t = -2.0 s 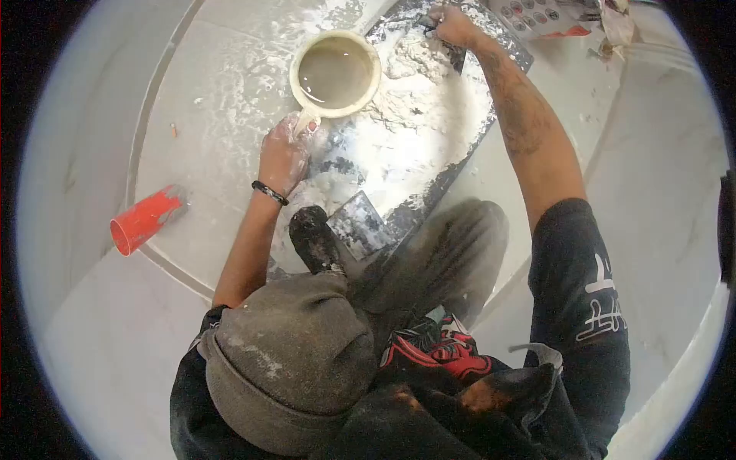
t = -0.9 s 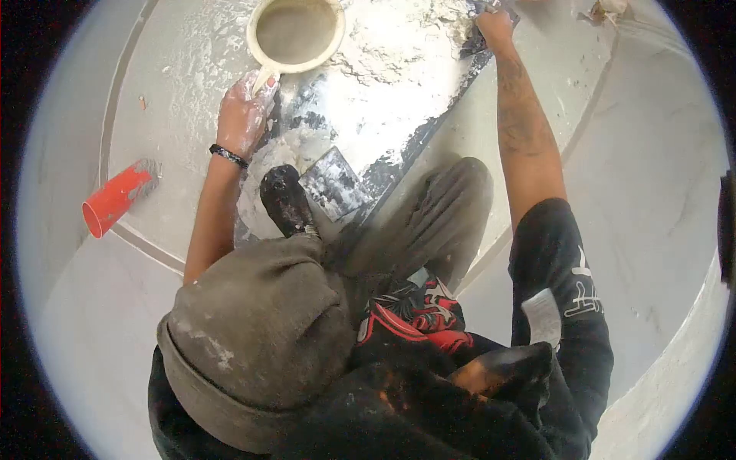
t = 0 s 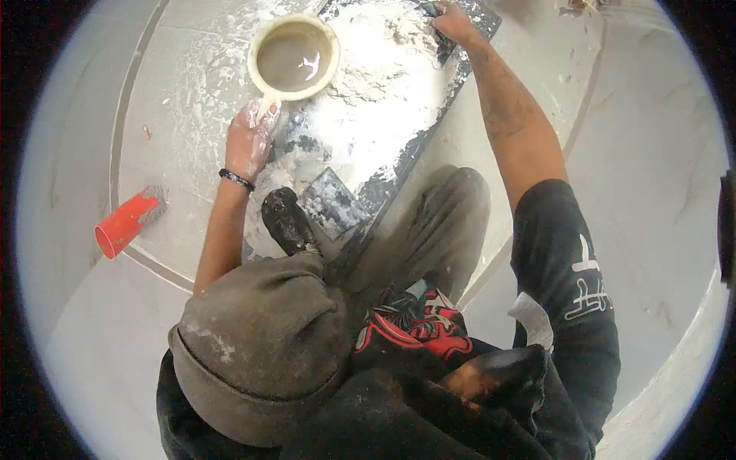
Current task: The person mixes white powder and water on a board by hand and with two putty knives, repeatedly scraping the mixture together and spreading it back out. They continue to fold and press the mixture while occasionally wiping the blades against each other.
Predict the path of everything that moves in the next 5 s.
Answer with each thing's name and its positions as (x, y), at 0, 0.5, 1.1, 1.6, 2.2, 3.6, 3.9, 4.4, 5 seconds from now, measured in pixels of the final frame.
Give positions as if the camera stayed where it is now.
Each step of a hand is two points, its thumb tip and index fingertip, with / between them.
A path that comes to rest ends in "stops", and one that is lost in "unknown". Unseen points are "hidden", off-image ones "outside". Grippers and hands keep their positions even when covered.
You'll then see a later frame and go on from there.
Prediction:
cream plastic water scoop: (293, 60) (294, 56) (296, 63) (292, 65) (286, 66) (308, 54) (306, 46) (293, 52) (319, 44)
dark metal putty blade: (442, 37) (430, 37) (413, 42) (469, 72) (450, 78) (457, 74) (436, 28) (359, 20) (439, 83)
left hand: (277, 114)/(267, 107) (273, 114)/(274, 100) (276, 114)/(272, 114) (272, 114)/(266, 114) (267, 114)/(267, 120) (279, 107)/(268, 100) (274, 98)/(264, 85) (259, 119)/(254, 98) (290, 93)/(273, 86)
right hand: (430, 21)/(433, 11) (417, 21)/(415, 8) (420, 40)/(413, 27) (466, 58)/(480, 50) (450, 67)/(462, 60) (475, 55)/(482, 55) (446, 12)/(449, 6) (359, 25)/(351, 16) (442, 67)/(454, 57)

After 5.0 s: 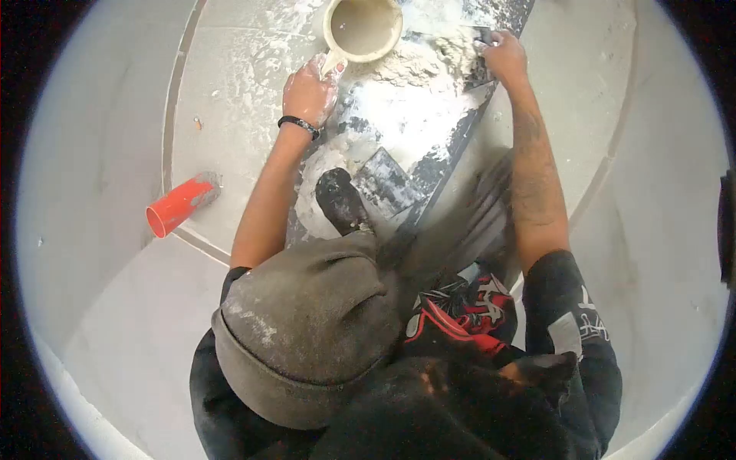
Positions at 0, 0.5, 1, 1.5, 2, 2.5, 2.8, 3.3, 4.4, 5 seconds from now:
cream plastic water scoop: (361, 28) (385, 29) (327, 23) (235, 65) stops
dark metal putty blade: (480, 61) (482, 92) (460, 74) (413, 25) (401, 21) (452, 43) (469, 67) (476, 45) (452, 42) (476, 40)
wide plaster-smeared putty blade: (385, 183) (385, 183) (385, 183) (385, 183) (385, 183) (385, 183) (388, 181) (362, 83) (431, 28) (427, 2)
left hand: (339, 69)/(322, 66) (364, 63)/(345, 56) (317, 64)/(321, 66) (243, 91)/(247, 94) (240, 104)/(220, 104) (370, 181)/(348, 153) (372, 176)/(356, 159) (332, 48)/(327, 44) (429, 11)/outside outside
right hand: (480, 44)/(490, 36) (491, 79)/(495, 76) (471, 65)/(474, 58) (434, 25)/(422, 17) (424, 33)/(410, 22) (463, 37)/(458, 26) (477, 59)/(484, 54) (484, 57)/(484, 52) (463, 41)/(464, 34) (496, 45)/(497, 41)

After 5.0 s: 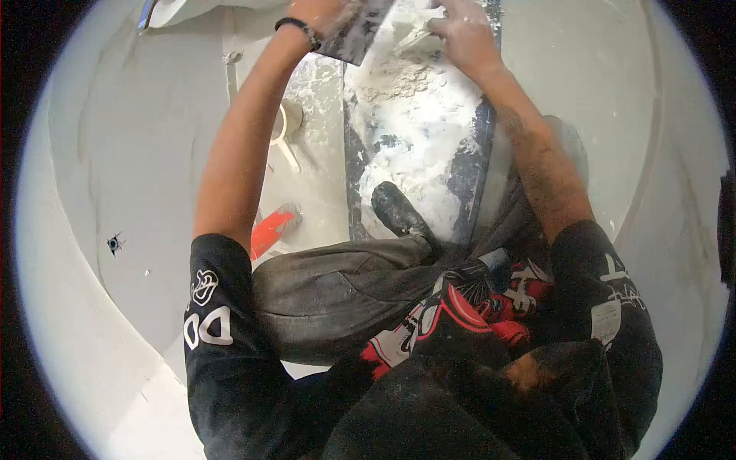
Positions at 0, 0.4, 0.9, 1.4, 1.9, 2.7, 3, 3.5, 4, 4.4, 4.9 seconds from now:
dark metal putty blade: (419, 34) (404, 40) (446, 23) (490, 38) (497, 31) (437, 39) (438, 40) (386, 57) (381, 63) (413, 60) (371, 74)
wide plaster-smeared putty blade: (357, 29) (378, 54) (363, 39) (369, 139) (439, 199) (394, 130) (380, 114) (412, 129) (395, 134) (399, 136) (367, 87)
left hand: outside (399, 20)/(386, 7) (356, 9)/(352, 7) (351, 118)/(351, 101) (417, 183)/(413, 174) (374, 128)/(362, 110) (349, 123)/(360, 105) (370, 147)/(363, 117) (350, 145)/(372, 113) (358, 146)/(368, 123) (345, 90)/(348, 78)
right hand: (438, 28)/(439, 23) (422, 53)/(402, 42) (469, 23)/(458, 11) (494, 34)/(521, 13) (492, 23)/(515, 8) (439, 24)/(439, 26) (453, 33)/(450, 29) (424, 67)/(418, 61) (418, 73)/(409, 63) (442, 72)/(442, 57) (371, 73)/(388, 77)

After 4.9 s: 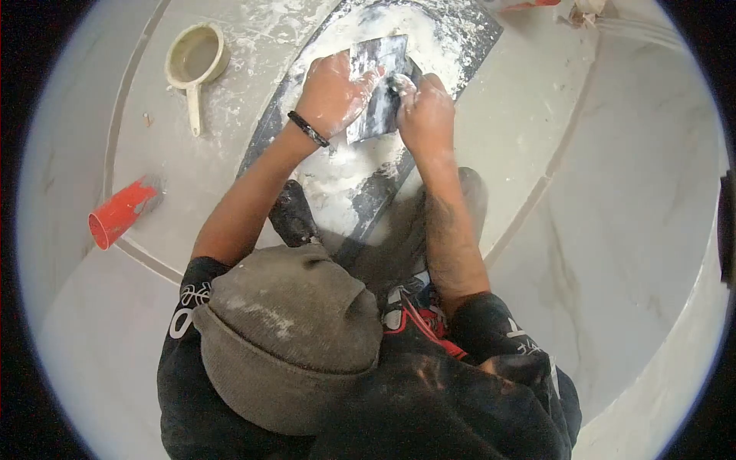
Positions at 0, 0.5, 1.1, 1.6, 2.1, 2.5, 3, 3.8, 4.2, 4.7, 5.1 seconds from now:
dark metal putty blade: (403, 83) (434, 82) (444, 113) (425, 134) (393, 110) (412, 60) (395, 49) (366, 71) (396, 41) (442, 80) (438, 98)
wide plaster-smeared putty blade: (376, 87) (355, 67) (326, 113) (338, 152) (334, 148) (334, 149) (333, 149) (331, 140) (330, 145) (294, 79) (291, 74)
left hand: (372, 81)/(375, 69) (356, 54)/(329, 57) (307, 117)/(316, 102) (325, 143)/(330, 133) (324, 140)/(328, 130) (329, 138)/(324, 132) (328, 140)/(329, 130) (326, 130)/(331, 119) (313, 141)/(326, 127) (295, 69)/(281, 62) (280, 57)/(266, 44)
right hand: (407, 85)/(415, 97) (432, 102)/(438, 91) (456, 118)/(460, 116) (426, 139)/(426, 139) (406, 122)/(405, 119) (420, 63)/(427, 55) (419, 54)/(412, 48) (393, 88)/(387, 84) (422, 44)/(406, 37) (454, 80)/(457, 69) (451, 97)/(454, 86)

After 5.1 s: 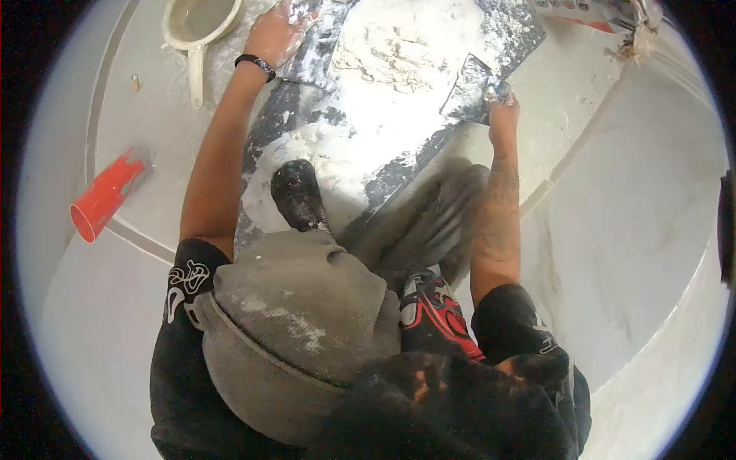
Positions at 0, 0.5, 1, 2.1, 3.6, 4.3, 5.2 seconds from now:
dark metal putty blade: (471, 91) (457, 85) (447, 78) (411, 69) (402, 66) (425, 18) (394, 50)
wide plaster-smeared putty blade: (313, 44) (332, 40) (379, 18) (367, 70) (339, 109) (349, 112) (341, 107)
left hand: (303, 24)/(287, 8) (330, 20)/(314, 6) (372, 29)/(364, 16) (363, 61)/(337, 28) (334, 100)/(314, 79) (345, 95)/(314, 72) (335, 93)/(310, 67)
right hand: (486, 93)/(491, 82) (469, 86)/(475, 80) (459, 82)/(468, 76) (435, 94)/(426, 82) (430, 71)/(419, 63) (460, 30)/(443, 19) (429, 58)/(419, 54)

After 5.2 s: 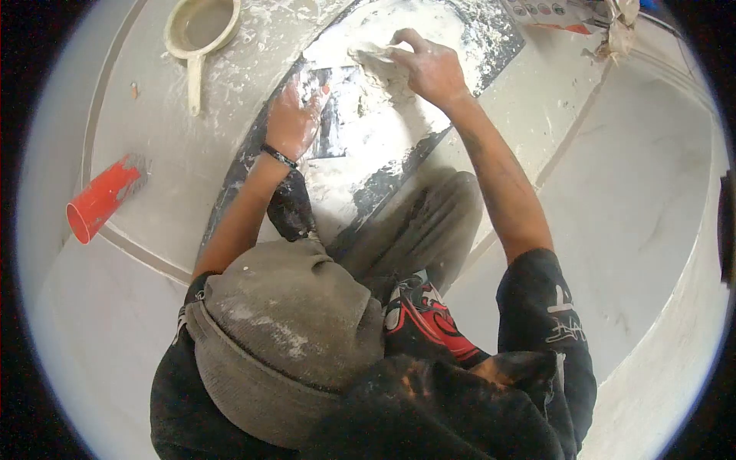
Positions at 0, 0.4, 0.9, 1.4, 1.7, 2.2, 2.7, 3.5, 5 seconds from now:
dark metal putty blade: (377, 58) (450, 62) (462, 77) (429, 68) (427, 61) (409, 79) (422, 96) (382, 99) (446, 83)
wide plaster-smeared putty blade: (329, 112) (314, 56) (335, 51) (369, 42) (393, 29) (379, 83) (380, 94) (364, 69) (357, 94)
left hand: (323, 98)/(300, 75) (309, 50)/(298, 28) (333, 31)/(325, 18) (371, 30)/(363, 18) (387, 35)/(377, 21) (386, 114)/(382, 92) (364, 99)/(361, 74) (371, 55)/(339, 34) (349, 82)/(346, 64)
right hand: (410, 64)/(400, 60) (464, 74)/(461, 60) (463, 71)/(463, 61) (438, 61)/(445, 51) (438, 58)/(450, 50) (427, 114)/(423, 99) (433, 106)/(446, 95) (396, 139)/(398, 118) (477, 109)/(463, 86)

